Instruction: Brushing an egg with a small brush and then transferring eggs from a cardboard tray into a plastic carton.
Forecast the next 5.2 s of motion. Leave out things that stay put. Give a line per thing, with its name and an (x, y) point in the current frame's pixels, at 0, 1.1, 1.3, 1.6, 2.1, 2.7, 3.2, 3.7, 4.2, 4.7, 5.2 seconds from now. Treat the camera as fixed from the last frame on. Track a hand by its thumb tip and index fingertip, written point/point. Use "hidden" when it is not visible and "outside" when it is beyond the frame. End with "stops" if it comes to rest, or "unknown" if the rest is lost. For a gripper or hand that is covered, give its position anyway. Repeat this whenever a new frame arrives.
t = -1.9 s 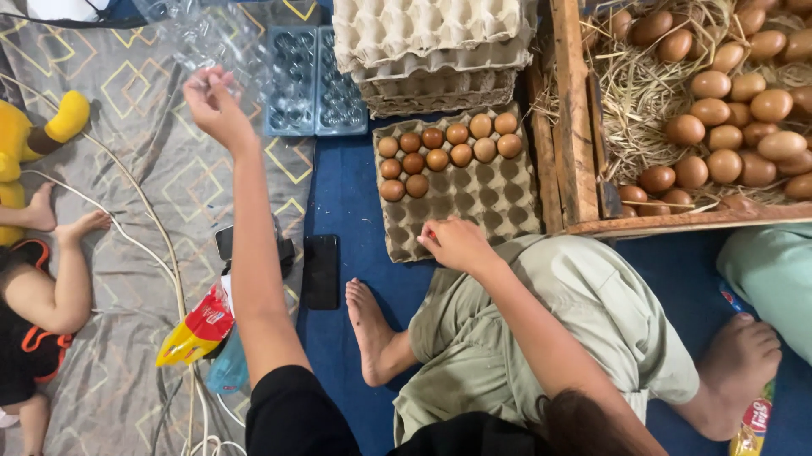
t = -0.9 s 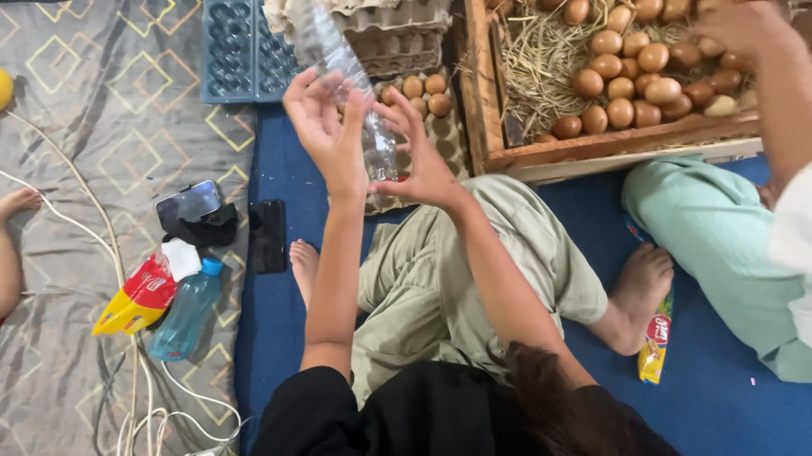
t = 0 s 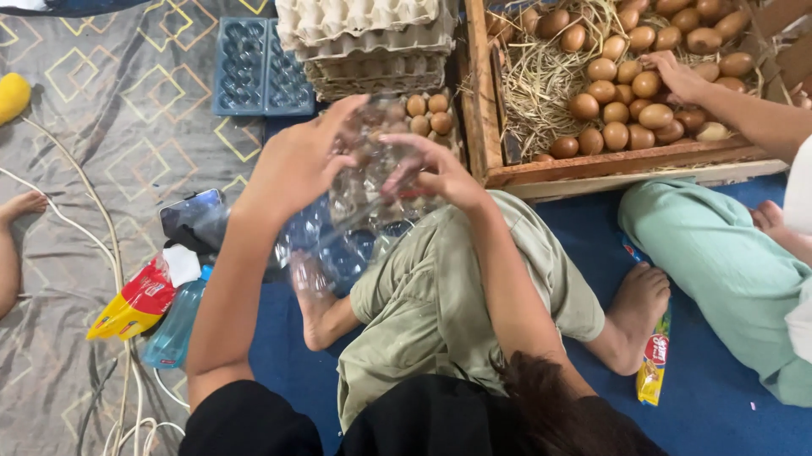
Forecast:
clear plastic egg carton: (349, 196) (352, 127) (366, 124) (376, 132) (365, 163) (356, 176) (360, 168) (346, 168) (336, 175) stops
brown egg: (441, 123) (441, 123) (441, 123) (441, 123) (441, 123) (441, 123) (441, 123) (441, 123) (441, 123) (461, 115) (460, 118)
left hand: (348, 165)/(358, 103) (289, 177)/(270, 169) (311, 186)/(294, 170) (293, 195)/(332, 160) (315, 200)/(363, 167) (336, 186)/(360, 152) (357, 173)/(376, 146) (360, 175)/(394, 150) (340, 178)/(362, 146) (333, 176)/(358, 144) (332, 177)/(355, 144)
right hand: (415, 187)/(381, 136) (425, 138)/(431, 108) (427, 135)/(442, 94) (457, 136)/(458, 95) (429, 141)/(419, 111) (392, 116)/(382, 113) (400, 116)/(391, 111) (404, 120)/(396, 111) (454, 74)/(450, 65) (469, 132)/(463, 114) (466, 108)/(472, 113)

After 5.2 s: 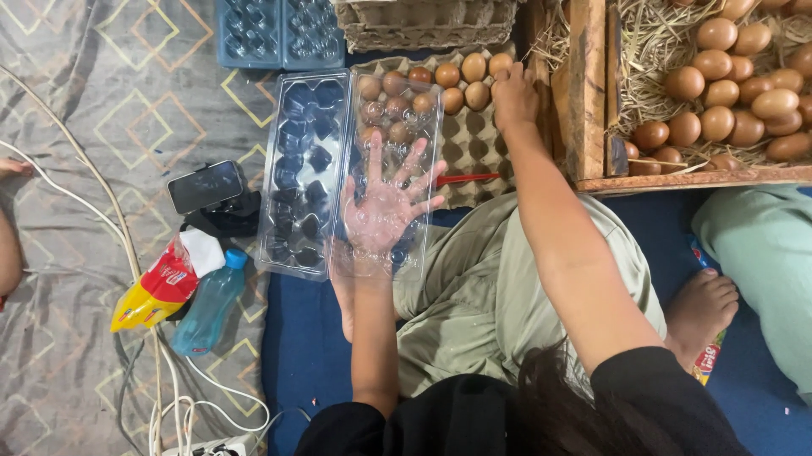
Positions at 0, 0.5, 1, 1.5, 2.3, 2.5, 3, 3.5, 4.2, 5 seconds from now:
clear plastic egg carton: (349, 175) (345, 184) (349, 165) (331, 171) (327, 186) (320, 172) (316, 172) (325, 174) (321, 173) (330, 172)
brown egg: (500, 89) (502, 93) (486, 70) (378, 239) (383, 245) (384, 249) (361, 217) (363, 217) (361, 222) (378, 231)
pale brown egg: (477, 95) (477, 95) (477, 95) (477, 95) (477, 95) (477, 95) (468, 98) (461, 99) (479, 34) (379, 216)
left hand: (351, 179)/(377, 134) (348, 186)/(371, 142) (355, 161)/(373, 124) (332, 151)/(356, 127) (327, 181)/(360, 178) (328, 180)/(364, 168) (321, 187)/(347, 151) (325, 188)/(355, 152) (326, 195)/(353, 154) (339, 195)/(364, 169)
right hand: (504, 68)/(508, 74) (509, 70)/(510, 75) (487, 74)/(496, 36) (382, 238)/(366, 200) (379, 251)/(362, 214) (377, 254)/(356, 223) (446, 90)/(449, 64) (464, 110)/(461, 85) (468, 47)/(483, 3) (378, 220)/(370, 172)

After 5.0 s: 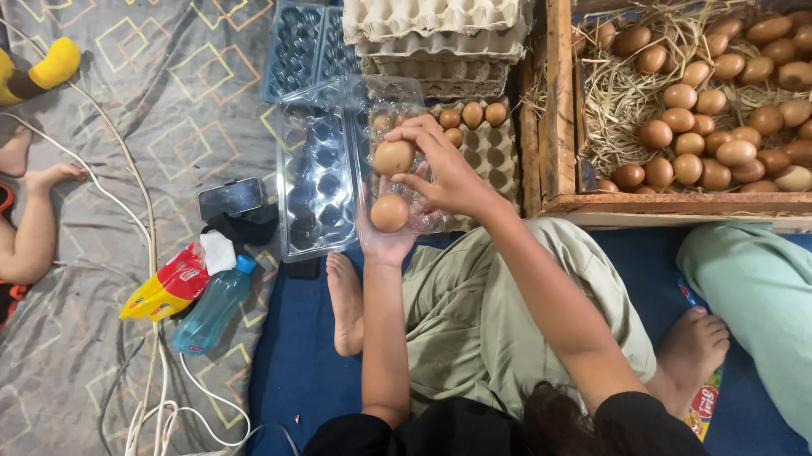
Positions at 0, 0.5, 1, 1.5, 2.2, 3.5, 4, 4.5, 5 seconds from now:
clear plastic egg carton: (355, 165) (356, 163) (346, 167) (333, 176) (344, 168) (353, 169) (346, 166) (344, 168) (350, 161)
brown egg: (390, 213) (391, 213) (375, 212) (365, 214) (372, 209) (386, 221) (375, 219) (371, 218) (377, 213)
pale brown egg: (392, 157) (386, 171) (369, 179) (357, 182) (366, 177) (381, 186) (370, 184) (366, 183) (372, 179)
brown egg: (453, 137) (453, 137) (453, 137) (452, 138) (452, 140) (376, 153) (365, 154) (360, 155) (368, 152)
left hand: (361, 184)/(384, 167) (360, 179)/(390, 170) (344, 183)/(394, 168) (333, 188)/(360, 164) (340, 181)/(386, 163) (350, 189)/(397, 175) (343, 188)/(382, 169) (340, 187)/(372, 174) (344, 183)/(377, 162)
right hand: (391, 178)/(389, 136) (389, 191)/(376, 154) (423, 124)/(417, 110) (454, 154)/(457, 135) (454, 151)/(455, 128) (388, 165)/(362, 140) (424, 102)/(420, 78) (432, 159)/(428, 133) (428, 151)/(428, 128)

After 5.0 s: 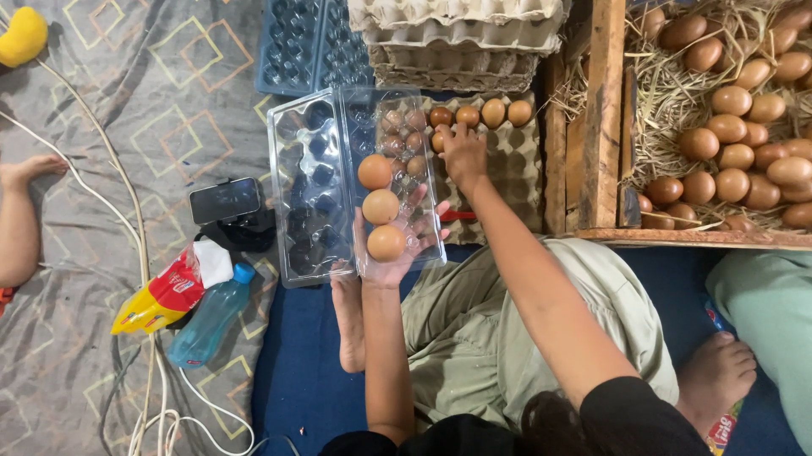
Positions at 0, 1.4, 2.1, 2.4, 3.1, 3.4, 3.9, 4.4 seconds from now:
clear plastic egg carton: (355, 184) (358, 193) (366, 191) (362, 195) (359, 195) (355, 195) (356, 203) (348, 200)
brown egg: (386, 243) (393, 256) (401, 256) (394, 257) (376, 265) (374, 262) (373, 275) (379, 274)
pale brown egg: (381, 206) (388, 216) (397, 217) (390, 218) (378, 225) (377, 223) (373, 236) (376, 235)
brown egg: (376, 172) (384, 178) (393, 178) (384, 181) (380, 189) (379, 187) (373, 199) (372, 198)
brown egg: (439, 141) (410, 118) (390, 144) (381, 145) (383, 152) (383, 150) (372, 162) (370, 160)
left hand: (349, 208)/(386, 186) (363, 216)/(417, 190) (366, 215)/(420, 194) (367, 215)/(425, 193) (360, 228)/(375, 193) (359, 221)/(379, 178) (356, 213)/(397, 182) (361, 209)/(386, 173)
right hand: (440, 152)/(441, 128) (408, 138)/(409, 92) (409, 162)/(384, 134) (413, 125)/(400, 85) (430, 122)/(434, 79) (430, 123)/(431, 82) (417, 129)/(413, 86) (442, 77)/(432, 71)

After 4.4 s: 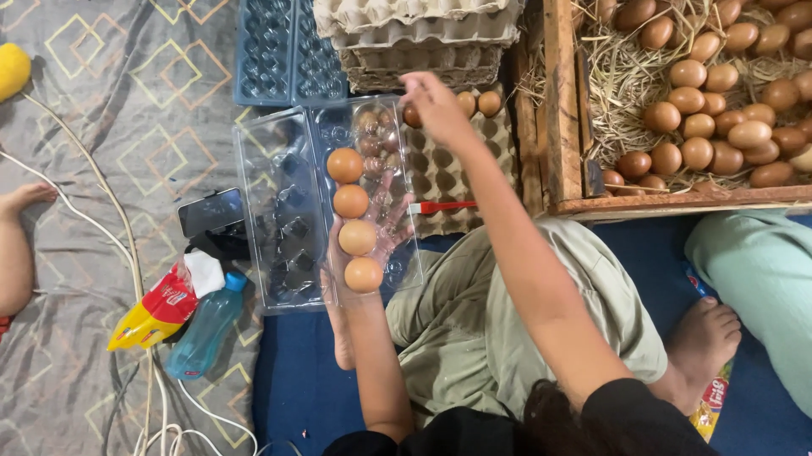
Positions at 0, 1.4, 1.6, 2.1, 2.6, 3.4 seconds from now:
clear plastic egg carton: (327, 205) (335, 205) (337, 205) (338, 210) (341, 216) (341, 221)
brown egg: (363, 275) (365, 277) (367, 276) (368, 278) (373, 282) (373, 293)
pale brown egg: (358, 237) (359, 240) (363, 238) (361, 241) (368, 244) (369, 254)
brown egg: (350, 201) (354, 204) (356, 203) (355, 206) (363, 208) (366, 215)
brown egg: (345, 165) (348, 169) (350, 169) (347, 171) (358, 172) (364, 178)
brown egg: (488, 103) (497, 102) (496, 102) (492, 82) (364, 107) (353, 153)
left hand: (340, 213)/(362, 176) (334, 219)/(354, 189) (335, 218)/(359, 189) (342, 217)/(365, 184) (351, 220)/(373, 186) (355, 230)/(384, 189)
right hand: (408, 79)/(400, 75) (488, 108)/(500, 93) (489, 107)/(502, 93) (492, 87)/(501, 67) (372, 105)/(366, 69) (378, 136)/(352, 118)

